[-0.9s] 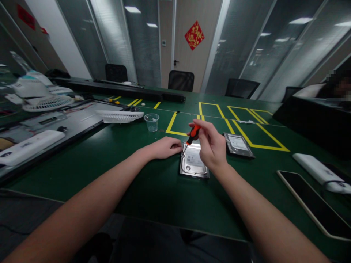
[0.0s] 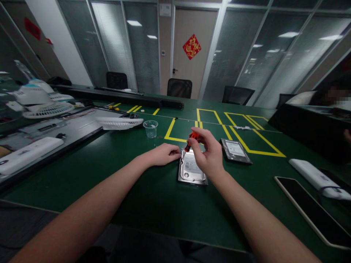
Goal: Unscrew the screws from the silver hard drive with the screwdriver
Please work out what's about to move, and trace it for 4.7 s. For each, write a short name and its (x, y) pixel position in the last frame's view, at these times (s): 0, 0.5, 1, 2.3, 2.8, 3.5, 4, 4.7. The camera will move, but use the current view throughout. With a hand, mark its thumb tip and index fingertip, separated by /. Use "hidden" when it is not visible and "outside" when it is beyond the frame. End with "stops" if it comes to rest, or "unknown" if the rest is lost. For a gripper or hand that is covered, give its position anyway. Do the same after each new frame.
right hand: (191, 141)/(190, 130) (198, 140)/(190, 130) (193, 140)/(193, 132) (198, 139)/(191, 129) (193, 140)/(193, 132) (199, 138)/(192, 131) (193, 141)/(192, 133) (195, 139)/(190, 130)

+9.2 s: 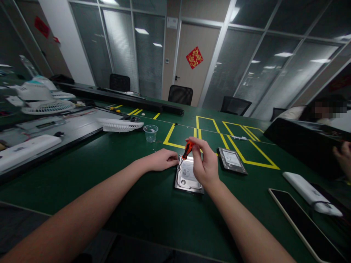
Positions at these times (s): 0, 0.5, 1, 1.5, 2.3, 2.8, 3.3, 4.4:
right hand: (195, 148)/(188, 139) (188, 151)/(190, 140) (194, 149)/(187, 138) (196, 149)/(188, 137) (194, 149)/(189, 139) (195, 148)/(188, 138) (191, 148)/(191, 139) (194, 148)/(190, 139)

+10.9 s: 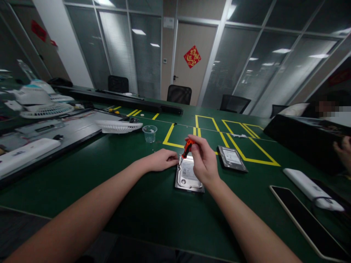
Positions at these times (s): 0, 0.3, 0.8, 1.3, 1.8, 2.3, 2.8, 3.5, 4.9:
orange and black screwdriver: (187, 150) (187, 150) (186, 150) (187, 152) (187, 150) (187, 150) (187, 150) (188, 152) (216, 145)
left hand: (180, 162)/(178, 164) (180, 162)/(177, 164) (180, 162)/(178, 164) (181, 162)/(176, 164) (180, 162)/(177, 164) (180, 160)/(176, 162) (160, 145)/(159, 146) (160, 153)/(161, 153) (171, 150)/(171, 150)
right hand: (194, 147)/(188, 137) (193, 147)/(189, 137) (193, 148)/(187, 138) (189, 148)/(190, 137) (191, 148)/(187, 138) (191, 147)/(189, 136) (193, 146)/(189, 137) (188, 148)/(189, 138) (223, 137)/(226, 130)

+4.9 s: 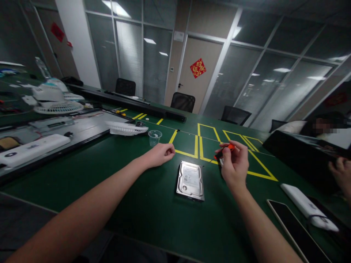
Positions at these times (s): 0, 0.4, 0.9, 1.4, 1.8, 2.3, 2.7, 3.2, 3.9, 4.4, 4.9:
orange and black screwdriver: (219, 155) (226, 158) (226, 159) (226, 159) (224, 159) (225, 159) (225, 160) (225, 160) (222, 162) stops
left hand: (175, 155)/(174, 155) (200, 172)/(201, 175) (203, 179)/(203, 181) (204, 180)/(204, 182) (203, 180)/(204, 182) (203, 180)/(204, 182) (203, 179)/(204, 182) (204, 178)/(205, 181) (185, 154)/(184, 156) (179, 154)/(180, 156) (179, 154)/(180, 156)
right hand: (225, 149)/(229, 142) (232, 152)/(236, 146) (234, 151)/(236, 146) (233, 151)/(236, 146) (231, 151)/(234, 147) (231, 151)/(233, 147) (231, 151)/(234, 147) (233, 151)/(235, 147) (228, 153)/(230, 148) (225, 154)/(226, 148) (224, 154)/(226, 149)

